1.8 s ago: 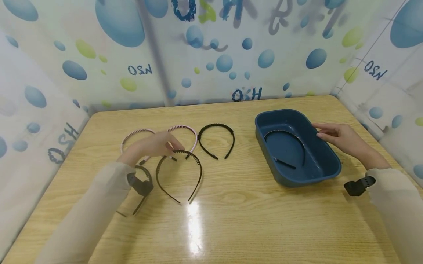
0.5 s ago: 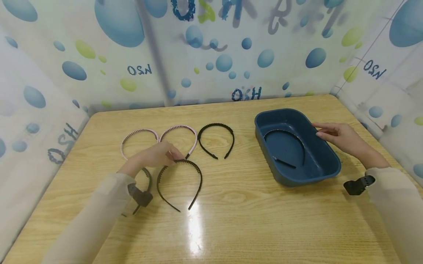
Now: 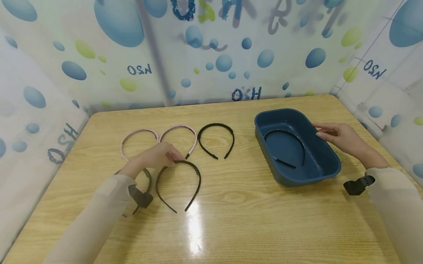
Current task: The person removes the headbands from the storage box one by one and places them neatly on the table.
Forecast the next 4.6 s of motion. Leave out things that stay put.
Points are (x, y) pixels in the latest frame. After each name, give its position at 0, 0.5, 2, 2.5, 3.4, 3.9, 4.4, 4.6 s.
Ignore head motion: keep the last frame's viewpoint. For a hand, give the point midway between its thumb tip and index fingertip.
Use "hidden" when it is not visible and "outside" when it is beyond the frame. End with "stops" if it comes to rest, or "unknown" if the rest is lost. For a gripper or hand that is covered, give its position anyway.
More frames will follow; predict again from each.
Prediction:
left hand: (175, 162) (176, 163) (239, 135) (267, 130) (291, 130) (291, 127) (288, 128) (285, 130)

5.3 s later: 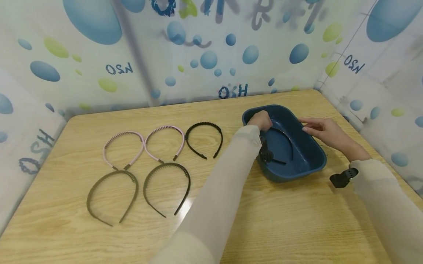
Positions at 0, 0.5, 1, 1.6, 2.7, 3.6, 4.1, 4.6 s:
thin black toothed headband: (273, 145) (275, 146) (275, 144) (275, 136) (265, 128) (230, 137) (213, 154) (214, 170)
left hand: (268, 127) (267, 127) (267, 125) (270, 112) (264, 101) (228, 112) (212, 130) (213, 146)

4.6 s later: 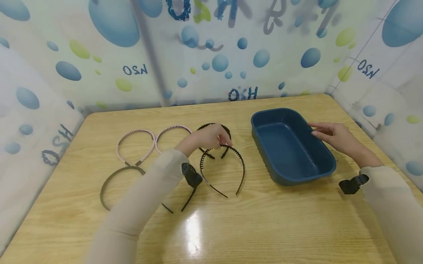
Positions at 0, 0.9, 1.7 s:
thin black toothed headband: (222, 169) (223, 179) (221, 183)
left hand: (222, 146) (221, 157) (222, 161)

